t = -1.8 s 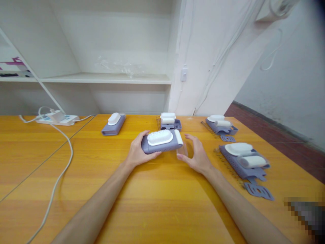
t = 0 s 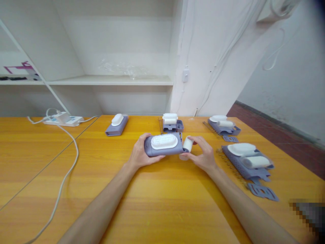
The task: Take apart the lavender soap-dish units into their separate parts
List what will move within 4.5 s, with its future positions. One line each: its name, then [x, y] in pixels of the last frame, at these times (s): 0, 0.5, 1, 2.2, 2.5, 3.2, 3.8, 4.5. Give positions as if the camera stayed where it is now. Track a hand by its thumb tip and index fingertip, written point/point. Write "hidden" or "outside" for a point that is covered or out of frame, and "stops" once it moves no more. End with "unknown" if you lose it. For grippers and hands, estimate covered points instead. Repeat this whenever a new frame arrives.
lavender soap-dish body: [164, 147] [158, 140] [163, 146] [169, 151] [170, 151] [170, 152] [171, 153] [170, 155]
white oval brush: [164, 141] [156, 134] [164, 140] [164, 154] [164, 153] stops
white lint roller: [188, 144] [183, 151] [186, 145] stops
left hand: [161, 156]/[150, 134] [157, 148]/[144, 131] [161, 155]/[151, 134] [171, 158]/[164, 142] [170, 158]/[165, 143] [170, 155]/[164, 143] [168, 153]/[163, 143] [166, 153]/[164, 146]
right hand: [183, 152]/[188, 138] [183, 155]/[181, 142] [183, 154]/[186, 135] [172, 160]/[175, 145] [172, 160]/[174, 145] [170, 162]/[173, 145] [171, 162]/[176, 143] [171, 165]/[176, 142]

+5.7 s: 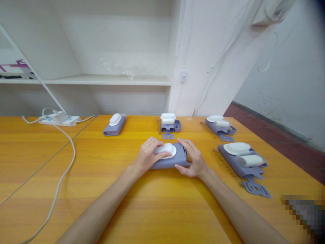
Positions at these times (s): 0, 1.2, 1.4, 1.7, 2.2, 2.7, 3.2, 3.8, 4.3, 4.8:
lavender soap-dish body: [171, 158] [177, 156] [173, 159] [171, 155] [160, 140] [158, 143] [158, 143] [137, 130] [137, 144] [141, 154]
white oval brush: [166, 150] [160, 152] stops
lavender end cap: hidden [159, 168] [166, 176] [166, 173] [164, 157] [164, 159] [167, 160] [167, 161] [183, 150] [174, 151]
left hand: [170, 155]/[164, 148] [169, 147]/[168, 143] [174, 155]/[175, 145] [174, 152]/[173, 142] [162, 139]/[156, 132] [164, 139]/[145, 123] [161, 136]/[147, 128] [132, 124]/[124, 125] [143, 134]/[133, 129] [165, 142]/[167, 138]
right hand: [177, 165]/[179, 140] [192, 154]/[195, 134] [185, 148]/[191, 132] [175, 151]/[188, 134] [164, 158]/[165, 145] [163, 162]/[165, 146] [165, 162]/[164, 148] [167, 163]/[170, 144] [184, 150]/[189, 139] [176, 156]/[182, 143]

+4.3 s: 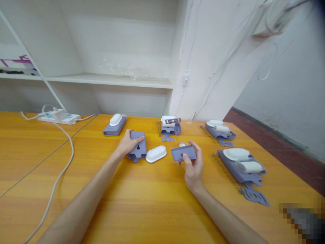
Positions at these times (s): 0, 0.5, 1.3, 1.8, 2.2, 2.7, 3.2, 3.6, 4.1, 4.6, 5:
lavender soap-dish body: [137, 146] [143, 156] [143, 156] [143, 156] [143, 156] [143, 156] [143, 154] [123, 155] [101, 154] [88, 164] [88, 164]
lavender end cap: [183, 153] [175, 155] [166, 162] [173, 168] stops
long metal spring: [178, 132] [172, 134] [168, 131] [165, 140] [166, 140] [162, 144] [159, 149] [156, 152] [156, 152] [138, 154] [120, 155]
lavender slotted plate: [173, 121] [171, 117] [181, 120] [183, 138] [184, 151] [173, 155] stops
left hand: [144, 136]/[134, 130] [166, 145]/[167, 140] [167, 136]/[166, 133] [162, 137]/[157, 140] [162, 138]/[157, 138] [154, 133]/[146, 147] [150, 144]/[151, 142] [129, 152]/[131, 144] [110, 153]/[109, 146] [155, 154]/[156, 154] [121, 168]/[119, 170]
right hand: [185, 154]/[189, 143] [176, 159]/[182, 147] [164, 168]/[166, 153] unknown

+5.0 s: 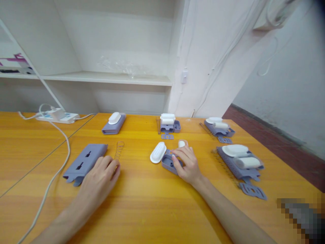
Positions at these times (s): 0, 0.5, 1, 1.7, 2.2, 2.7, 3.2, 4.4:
lavender soap-dish body: [86, 162] [86, 162] [86, 162] [86, 162] [94, 163] [101, 157] [93, 159] [93, 159]
white oval brush: [158, 152] [160, 151] [135, 151] [91, 147] [99, 146] [100, 142] [95, 143] [95, 143]
white lint roller: [181, 144] [181, 144] [181, 144] [181, 144] [182, 147] [183, 147] [175, 149] [84, 160]
clear plastic roller cover: [186, 147] [186, 147] [186, 147] hidden hidden [186, 148] [173, 149] [90, 162]
long metal spring: [118, 153] [109, 164] stops
left hand: [120, 166]/[119, 167] [159, 157]/[158, 149] [127, 158]/[134, 143] [87, 153]/[89, 137] [103, 152]/[101, 139] [105, 145]/[99, 138] [132, 159]/[132, 145] [105, 160]/[96, 144]
right hand: [174, 157]/[171, 154] [173, 161]/[169, 156] [173, 161]/[169, 156] [183, 151]/[179, 147] [183, 145]/[183, 142] [180, 148]/[183, 142] [176, 155]/[179, 142] [163, 174]/[161, 160]

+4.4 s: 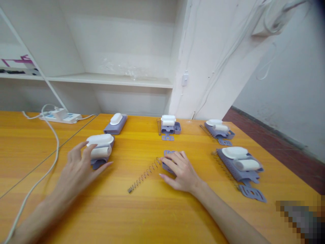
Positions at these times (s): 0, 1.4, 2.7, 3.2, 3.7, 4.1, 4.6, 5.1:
lavender end cap: [169, 166] [168, 162] hidden [71, 157] stops
long metal spring: [145, 175] [130, 154] [108, 158] stops
lavender slotted plate: [169, 152] [169, 152] [167, 155] [160, 162] [148, 184] [104, 198] [87, 183] [86, 183]
left hand: [106, 160]/[99, 144] [133, 161]/[132, 160] unknown
right hand: [163, 175]/[161, 161] [168, 162]/[167, 154] [172, 158]/[169, 157] [162, 173]/[157, 166] [166, 173]/[159, 164] [166, 173]/[158, 163] stops

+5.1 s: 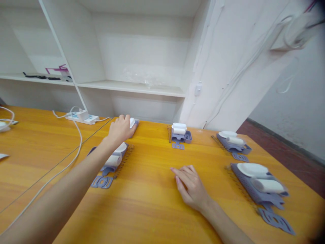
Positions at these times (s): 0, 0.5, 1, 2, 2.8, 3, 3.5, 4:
lavender soap-dish unit with white brush: [131, 126] [133, 125] [150, 137] [176, 166] [174, 166] [174, 165] [167, 154] [172, 162]
white lint roller: hidden hidden hidden [192, 172] [190, 170] [190, 169] [184, 153] [189, 165]
clear plastic roller cover: hidden hidden hidden [192, 173] [192, 171] [192, 171] [190, 165] hidden
left hand: [136, 124]/[130, 121] [141, 132]/[136, 126] [160, 148]/[156, 141] [177, 179]/[171, 155] [174, 178]/[168, 154] [174, 177]/[169, 154] [170, 166]/[159, 145] [171, 175]/[166, 153]
right hand: [178, 180]/[171, 171] [178, 178]/[171, 170] [180, 177]/[173, 169] [184, 182]/[182, 155] [184, 180]/[184, 156] [184, 179]/[183, 155] [185, 174]/[189, 154] [182, 176]/[186, 155]

